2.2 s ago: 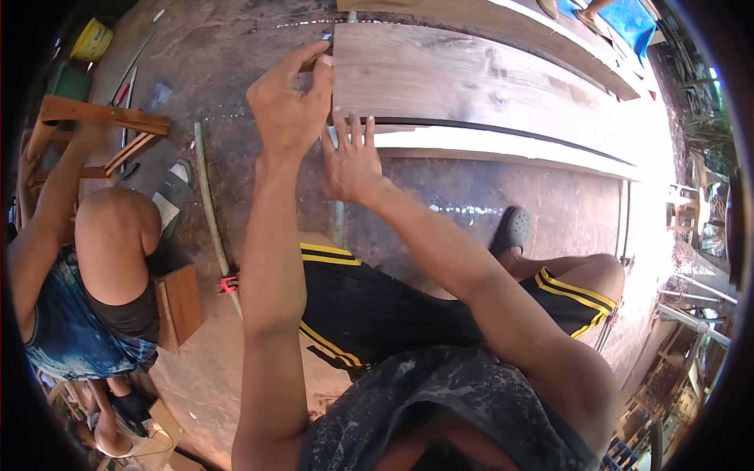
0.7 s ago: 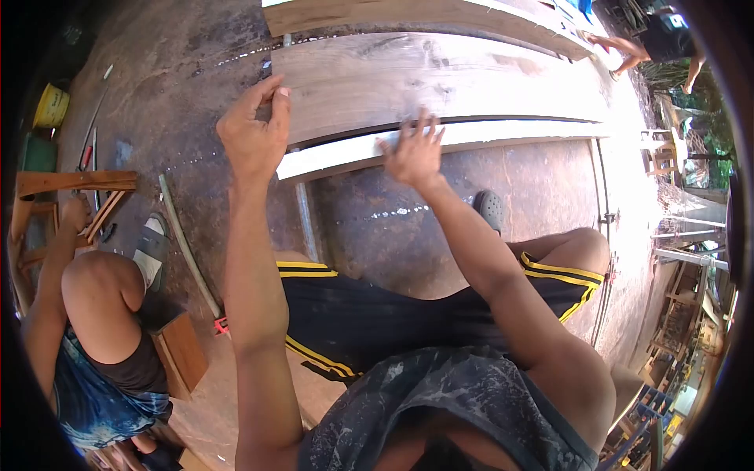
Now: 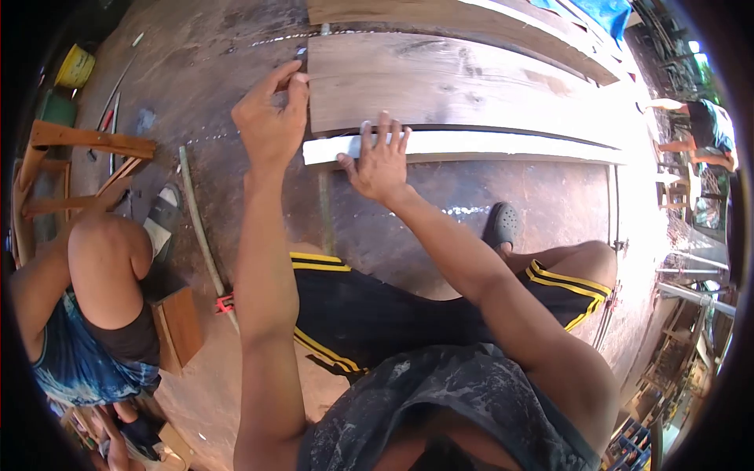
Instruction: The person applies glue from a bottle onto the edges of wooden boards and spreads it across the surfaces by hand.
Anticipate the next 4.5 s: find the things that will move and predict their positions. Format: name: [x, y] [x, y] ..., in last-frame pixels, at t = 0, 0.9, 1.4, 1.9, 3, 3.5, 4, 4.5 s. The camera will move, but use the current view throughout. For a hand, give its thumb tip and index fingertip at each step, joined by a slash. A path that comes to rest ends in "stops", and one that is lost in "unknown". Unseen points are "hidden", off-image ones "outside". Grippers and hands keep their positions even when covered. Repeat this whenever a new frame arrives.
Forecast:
left hand: [301, 78]/[297, 66] [359, 65]/[357, 55] [361, 65]/[361, 54] [358, 69]/[357, 56] [346, 79]/[346, 65] [348, 81]/[350, 69] [341, 79]/[341, 66] [352, 78]/[351, 66]
right hand: [332, 164]/[358, 126] [476, 190]/[489, 156] [466, 185]/[493, 156] [466, 183]/[495, 159] [477, 187]/[501, 154] [466, 197]/[493, 161] [469, 181]/[498, 147] [477, 185]/[508, 156]

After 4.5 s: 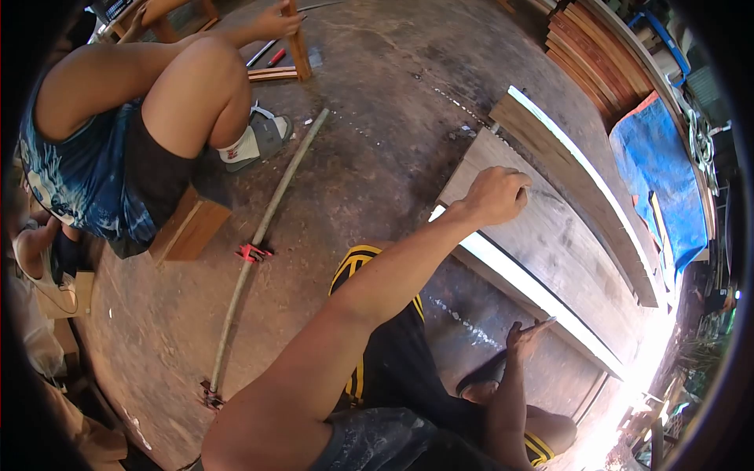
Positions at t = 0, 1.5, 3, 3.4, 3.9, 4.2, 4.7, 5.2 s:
left hand: [522, 194]/[527, 185] [533, 198]/[537, 189] [525, 194]/[530, 185] [445, 100]/[407, 64] [342, 79]/[325, 62] [425, 194]/[413, 167] [434, 225]/[430, 202] [425, 224]/[405, 192]
right hand: [518, 324]/[555, 317] [496, 334]/[528, 326] [489, 340]/[520, 331] [495, 338]/[528, 331] [494, 341]/[518, 320] [538, 351]/[552, 316] [573, 333]/[608, 293] [582, 333]/[627, 305]

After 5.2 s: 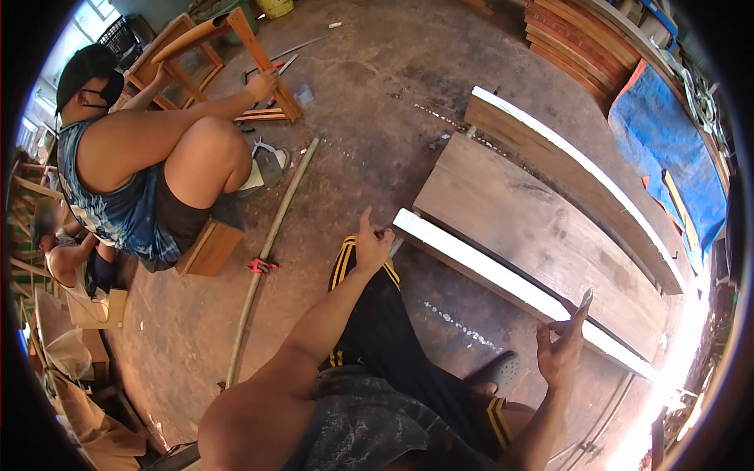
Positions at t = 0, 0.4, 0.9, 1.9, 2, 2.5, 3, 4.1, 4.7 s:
left hand: [389, 232]/[368, 206] [390, 229]/[378, 208] [380, 219]/[379, 205] [381, 213]/[381, 205] [382, 213]/[382, 206] [386, 206]/[386, 208] [383, 203]/[375, 216] [383, 202]/[380, 204] [381, 202]/[376, 204]
right hand: [546, 327]/[592, 295] [542, 330]/[587, 293] [548, 330]/[591, 291] [556, 324]/[598, 279] [557, 324]/[599, 279] [559, 324]/[604, 279] [558, 320]/[602, 275] [555, 319]/[596, 274] [555, 315]/[594, 271]

